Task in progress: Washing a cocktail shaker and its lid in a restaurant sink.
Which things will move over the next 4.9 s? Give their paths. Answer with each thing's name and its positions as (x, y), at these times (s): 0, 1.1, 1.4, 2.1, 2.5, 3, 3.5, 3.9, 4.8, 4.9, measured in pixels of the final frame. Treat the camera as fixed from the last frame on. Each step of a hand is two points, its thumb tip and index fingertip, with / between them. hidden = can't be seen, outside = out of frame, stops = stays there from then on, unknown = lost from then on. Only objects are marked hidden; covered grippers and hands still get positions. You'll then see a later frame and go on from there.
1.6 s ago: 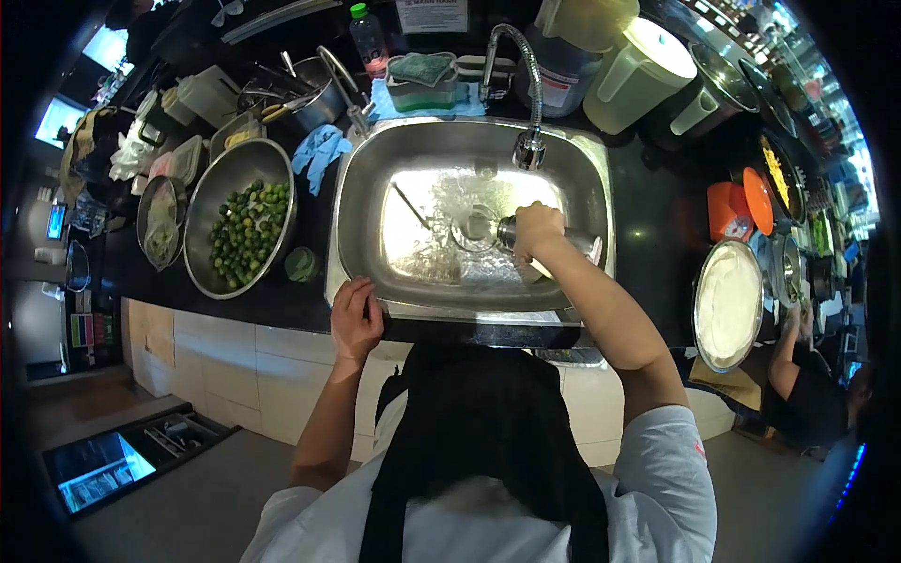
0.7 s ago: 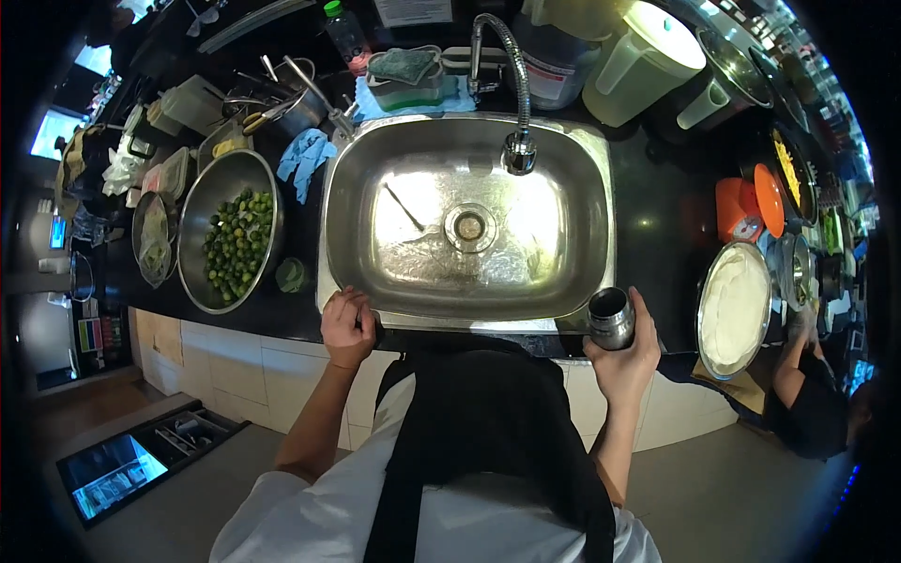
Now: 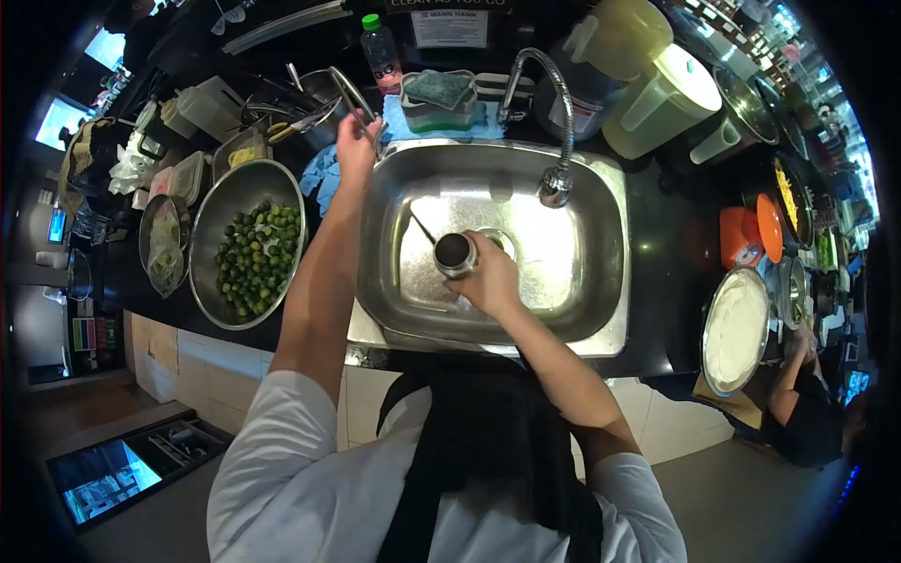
stainless steel cocktail shaker: (455, 256) (437, 232) (429, 219) (429, 219) (429, 219) (429, 219) (440, 238) (485, 240) (505, 270) (498, 266)
green and gray scrub sponge: (439, 89) (439, 89) (439, 89) (443, 95) (436, 92) (437, 100) (530, 273) (509, 271) (538, 261) (512, 254)
left hand: (379, 116)/(366, 112) (410, 134)/(380, 129) (412, 140)/(379, 131) (414, 139)/(380, 129) (412, 136)/(383, 135) (411, 203)/(386, 184) (397, 226)/(400, 232) (449, 234)/(464, 245) (490, 272)/(488, 267) (489, 277)/(488, 269)
right hand: (448, 280)/(465, 232) (451, 259)/(469, 223) (463, 151)/(463, 125) (441, 114)/(436, 98) (432, 107)/(440, 99) (445, 104)/(450, 96) (550, 255)/(524, 257) (521, 247)/(500, 248) (531, 244)/(537, 260) (506, 242)/(512, 256)

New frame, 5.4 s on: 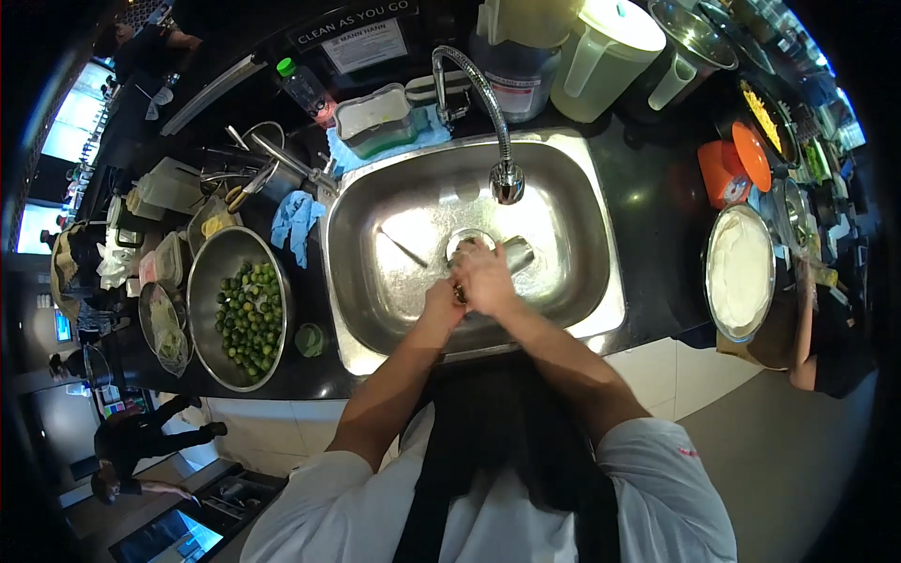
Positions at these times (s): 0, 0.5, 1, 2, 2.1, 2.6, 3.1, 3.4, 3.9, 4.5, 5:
stainless steel cocktail shaker: (503, 262) (483, 253) (479, 281) (457, 311) (463, 302) (460, 280) (468, 282) (447, 284) (440, 287) (425, 276) (418, 250)
green and gray scrub sponge: (472, 255) (494, 262) (495, 265) (500, 271) (505, 259) (517, 271) (504, 277) (480, 289) (479, 270) (483, 279) (492, 261)
left hand: (456, 272)/(464, 270) (493, 261)/(476, 247) (478, 300)/(459, 267) (485, 309)/(485, 288) (486, 313)/(485, 289) (479, 303)/(481, 265) (463, 315)/(471, 271) (460, 311)/(470, 275) (456, 315)/(465, 279) (465, 291)/(477, 251) (439, 261)/(450, 235)
right hand: (468, 264)/(468, 260) (500, 245)/(504, 265) (486, 262)/(492, 264) (494, 263)/(493, 272) (495, 255)/(492, 259) (515, 274)/(519, 264) (507, 296)/(486, 277) (489, 315)/(479, 303) (479, 289)/(476, 279) (477, 296)/(471, 275) (479, 266)/(482, 256)

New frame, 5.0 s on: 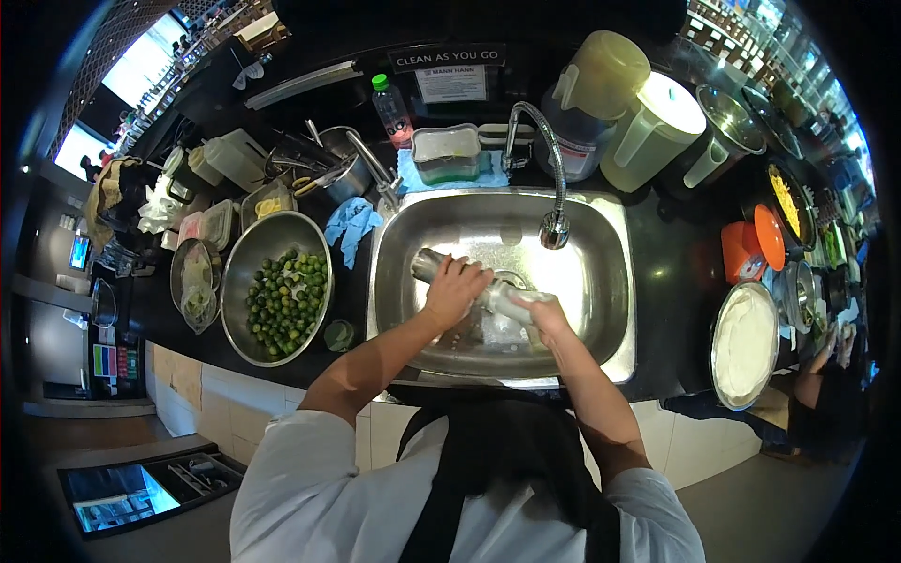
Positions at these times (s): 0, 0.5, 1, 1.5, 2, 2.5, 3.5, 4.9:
stainless steel cocktail shaker: (458, 279) (517, 288) (535, 295) (537, 310) (537, 310) (537, 310) (537, 310) (520, 263)
green and gray scrub sponge: (521, 304) (553, 224) (522, 192) (537, 267) (513, 220) (446, 141) stops
left hand: (473, 294)/(490, 272) (528, 307)/(520, 266) (544, 310)/(540, 271) (525, 254)/(511, 264) (514, 228)/(507, 212) (444, 139)/(408, 136) (552, 277)/(542, 271) (483, 248)/(506, 252)
right hand: (509, 306)/(512, 298) (544, 249)/(547, 227) (527, 184)/(531, 160) (542, 267)/(542, 256) (544, 279)/(538, 277) (531, 264)/(522, 269) (554, 297)/(545, 292) (510, 280)/(531, 245)

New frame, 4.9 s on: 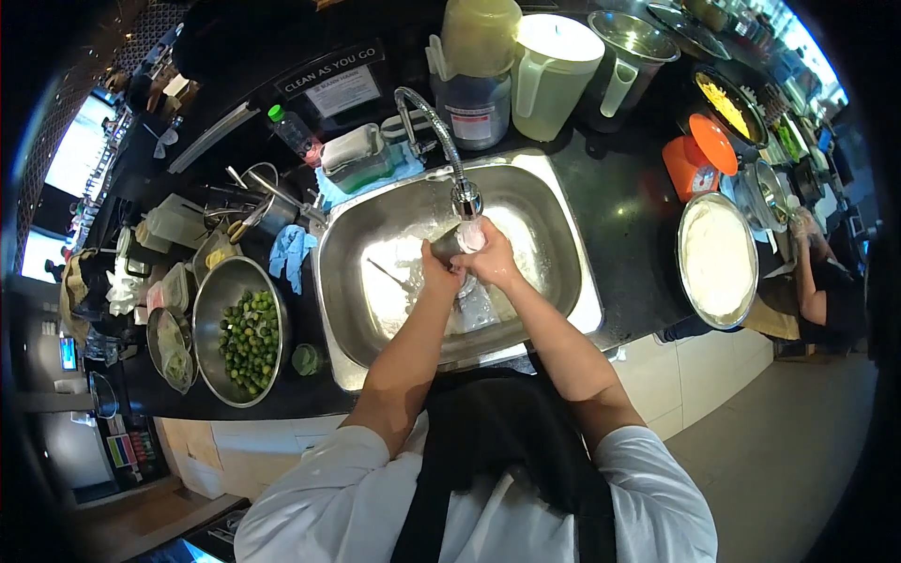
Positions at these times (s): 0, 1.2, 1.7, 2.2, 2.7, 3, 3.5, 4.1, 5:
stainless steel cocktail shaker: (458, 242) (477, 249) (474, 256) (479, 277) (475, 278) (466, 277) (476, 288) (484, 265) (466, 275)
left hand: (424, 237)/(448, 235) (461, 151)/(460, 149) (481, 214)/(466, 197) (446, 207)/(473, 207) (457, 255)/(457, 242) (451, 285)/(444, 257) (457, 260)/(435, 223) (490, 214)/(477, 193) (436, 279)/(436, 282)
right hand: (452, 261)/(466, 221) (464, 274)/(484, 241) (462, 278)/(479, 242) (468, 299)/(481, 257) (468, 296)/(479, 260) (462, 298)/(471, 260) (466, 297)/(480, 256) (472, 280)/(490, 240) (459, 280)/(475, 240)

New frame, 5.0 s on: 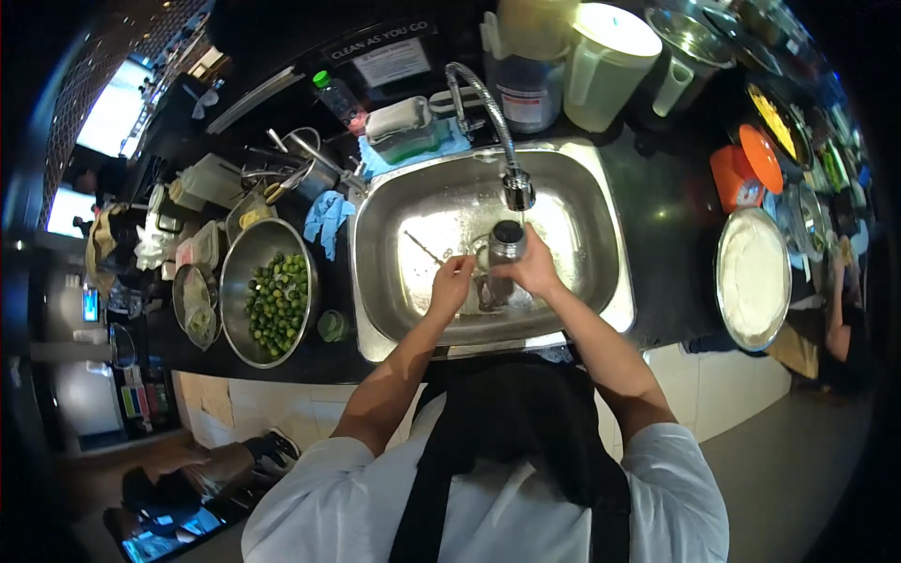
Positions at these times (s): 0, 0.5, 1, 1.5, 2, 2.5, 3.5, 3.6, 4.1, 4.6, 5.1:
stainless steel cocktail shaker: (504, 258) (511, 251) (526, 218) (521, 261) (521, 235) (507, 236) (527, 260) (540, 278) (509, 236) (526, 244) (539, 258)
left hand: (472, 258)/(471, 262) (513, 258)/(485, 235) (550, 231)/(528, 193) (476, 266)/(476, 265) (471, 277)/(470, 268) (479, 282)/(480, 276) (500, 206)/(512, 207) (517, 198)/(525, 205) (470, 242)/(480, 228) (489, 265)/(484, 251) (551, 245)/(540, 220)
right hand: (496, 262)/(515, 224) (532, 229)/(520, 239) (534, 210)/(512, 208) (518, 243)/(536, 231) (509, 253)/(530, 215) (502, 258)/(516, 215) (517, 264)/(534, 223) (528, 267)/(545, 231) (507, 259)/(517, 218) (516, 260)/(531, 221) (533, 263)/(552, 229)

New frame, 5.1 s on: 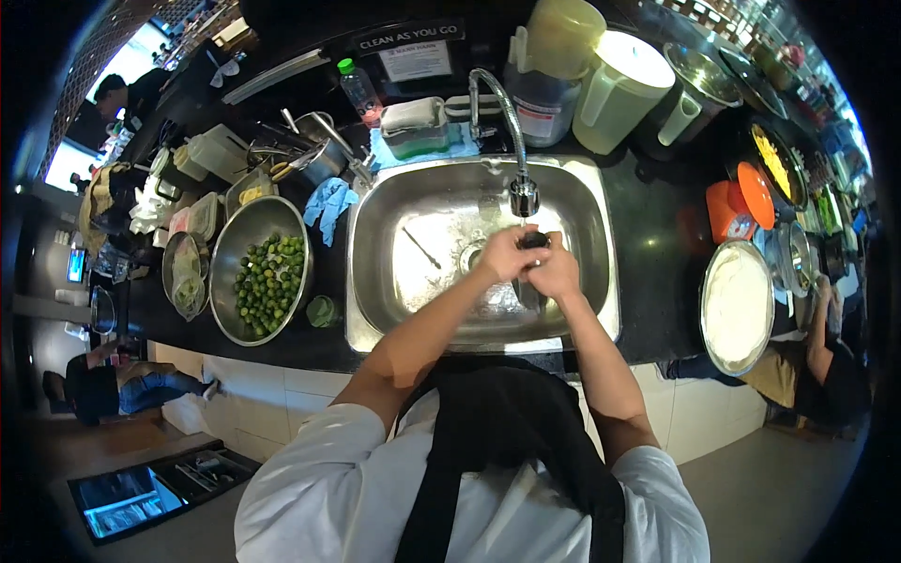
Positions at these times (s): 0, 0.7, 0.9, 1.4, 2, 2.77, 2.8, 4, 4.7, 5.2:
stainless steel cocktail shaker: (532, 267) (520, 259) (527, 251) (512, 263) (517, 259) (515, 244) (516, 244) (529, 251) (450, 258) (447, 263)
left hand: (546, 256)/(537, 231) (527, 253)/(520, 220) (526, 248)/(520, 219) (524, 235)/(517, 210) (486, 227)/(500, 240) (502, 246)/(519, 253) (500, 247)/(518, 256) (530, 234)/(515, 223) (455, 246)/(483, 249) (404, 219)/(421, 224)
right hand: (526, 271)/(547, 241) (510, 294)/(543, 249) (509, 272)/(541, 245) (500, 260)/(522, 243) (515, 286)/(532, 251) (508, 243)/(536, 203) (509, 243)/(538, 203) (526, 279)/(550, 244) (513, 229)/(501, 241) (508, 153)/(513, 166)

